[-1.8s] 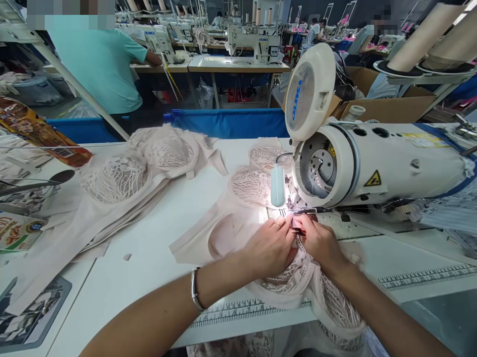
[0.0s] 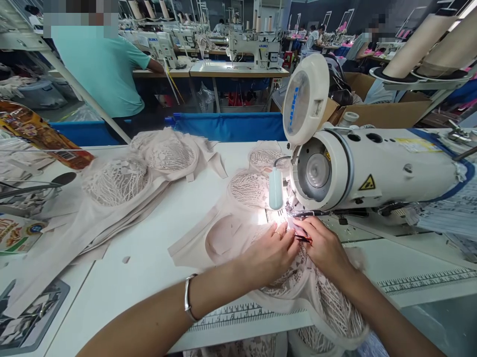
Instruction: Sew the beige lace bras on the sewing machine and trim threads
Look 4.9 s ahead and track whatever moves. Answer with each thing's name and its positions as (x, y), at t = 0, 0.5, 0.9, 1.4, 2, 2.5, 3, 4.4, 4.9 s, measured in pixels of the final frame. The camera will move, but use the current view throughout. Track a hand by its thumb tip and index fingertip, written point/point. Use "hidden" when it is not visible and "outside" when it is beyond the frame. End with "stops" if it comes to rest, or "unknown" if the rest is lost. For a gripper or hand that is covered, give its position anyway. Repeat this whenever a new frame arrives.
beige lace bra: (306, 275) (302, 266) (300, 267) (299, 256) (297, 250) (297, 245) (296, 244) (296, 233) (298, 232)
black thread snips: (303, 239) (295, 230) (317, 264) (309, 243) (307, 236) (309, 237) (311, 231) (312, 232) (316, 247)
left hand: (293, 252)/(294, 240) (282, 238)/(287, 239) (295, 256)/(289, 248) (297, 253)/(292, 249) (297, 253)/(289, 234) (298, 255)/(290, 230) (298, 256)/(291, 231) (290, 235)/(287, 221) (242, 176)/(234, 171)
right hand: (304, 231)/(291, 221) (302, 224)/(293, 227) (311, 254)/(315, 263) (316, 243)/(292, 223) (312, 236)/(290, 220) (310, 232)/(290, 223) (315, 231)/(293, 220) (313, 226)/(296, 218) unknown

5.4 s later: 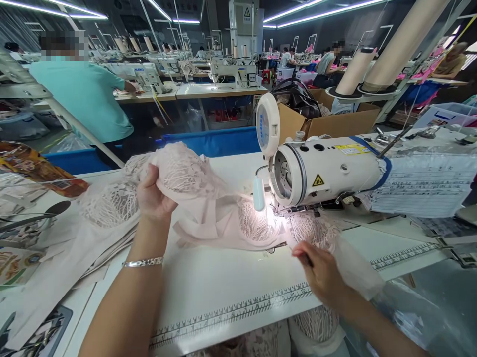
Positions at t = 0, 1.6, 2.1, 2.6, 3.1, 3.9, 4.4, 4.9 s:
beige lace bra: (190, 180) (261, 340) outside outside outside outside outside outside
black thread snips: (307, 260) (303, 323) outside (338, 335) (346, 341) outside outside outside
right hand: (300, 250)/(297, 261) (285, 322)/(297, 341) outside (321, 347)/outside (331, 350)/outside outside outside outside

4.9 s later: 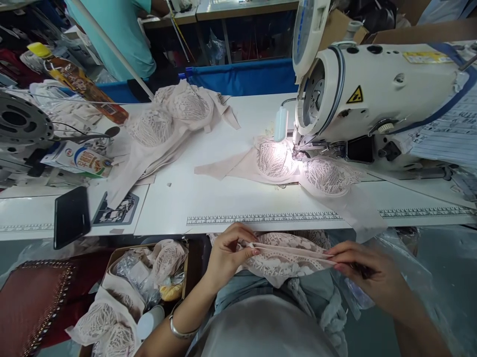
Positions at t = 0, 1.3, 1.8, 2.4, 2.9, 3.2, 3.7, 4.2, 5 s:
beige lace bra: (287, 260) (301, 280) (304, 270) (305, 274) (304, 270) (303, 270) (303, 269) (302, 268) (296, 257)
black thread snips: (361, 270) (318, 282) (338, 264) (333, 275) (325, 255) (315, 254) (317, 253) (335, 258) (323, 265)
left hand: (262, 250)/(257, 247) (308, 281)/(302, 278) (302, 265)/(292, 271) (315, 263)/(309, 265) (315, 256)/(311, 262) (310, 255)/(309, 263) (308, 252)/(308, 261) (306, 247)/(304, 255) (290, 235)/(291, 245)
right hand: (334, 261)/(328, 266) (304, 271)/(308, 275) (313, 258)/(315, 265) (314, 258)/(315, 262) (314, 247)/(304, 253) (307, 248)/(309, 253) (311, 250)/(312, 255) (324, 250)/(319, 256) (307, 264)/(312, 261)

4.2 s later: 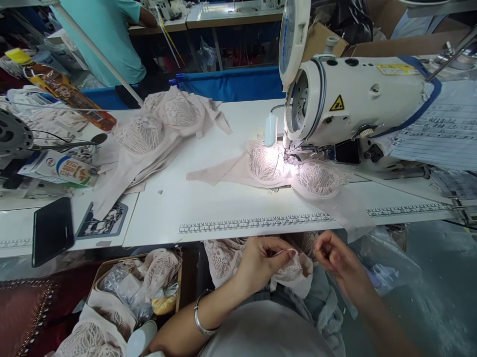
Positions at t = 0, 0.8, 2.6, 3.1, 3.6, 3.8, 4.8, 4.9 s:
beige lace bra: (296, 272) (291, 260) (307, 289) (241, 262) (277, 257) (277, 251) (247, 226) (247, 226)
black thread snips: (328, 260) (318, 267) hidden (316, 252) (310, 262) (317, 255) (309, 175) (308, 175)
left hand: (299, 251)/(298, 258) (283, 239)/(285, 249) (299, 306)/(299, 273) (232, 264)/(246, 253) (239, 253)/(246, 246) (262, 280)/(267, 272) (273, 176)/(281, 175) (272, 176)/(283, 172)
right hand: (317, 252)/(312, 258) (302, 267)/(307, 263) (438, 309)/(346, 293) (306, 251)/(308, 259) (303, 261)/(305, 270) (308, 257)/(316, 275) (309, 171)/(299, 166) unknown

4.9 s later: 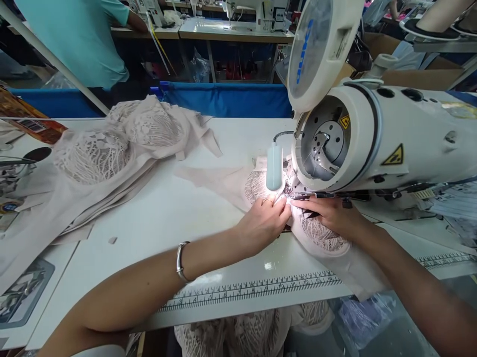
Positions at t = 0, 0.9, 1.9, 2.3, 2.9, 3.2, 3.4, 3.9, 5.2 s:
beige lace bra: (290, 209) (285, 207) (287, 210) (283, 210) (280, 210) (280, 211) (280, 210) (278, 210) (266, 203)
black thread snips: (312, 210) (305, 216) (308, 219) (305, 218) (305, 218) (307, 218) (309, 219) (310, 225) (311, 223)
left hand: (272, 215)/(284, 208) (262, 204)/(279, 205) (288, 225)/(289, 207) (276, 209)/(284, 204) (268, 202)/(277, 199) (277, 211)/(288, 209) (280, 219)/(289, 220) (287, 219)/(285, 220) (287, 241)/(299, 251)

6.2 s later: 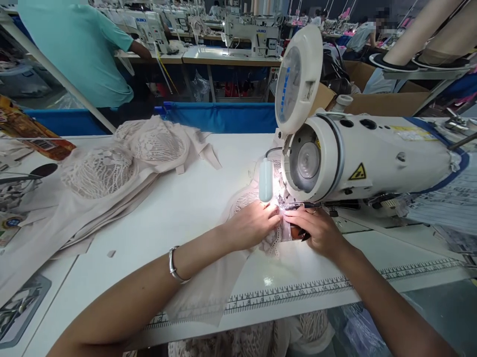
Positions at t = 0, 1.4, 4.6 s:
beige lace bra: (261, 212) (253, 205) (239, 186)
black thread snips: (305, 235) (308, 237) (288, 281)
beige lace bra: (130, 159) (130, 159) (264, 290)
left hand: (273, 218)/(274, 222) (276, 230)/(280, 228) (252, 290)/(250, 306)
right hand: (304, 221)/(283, 219) (301, 222)/(289, 226) (270, 269)/(266, 278)

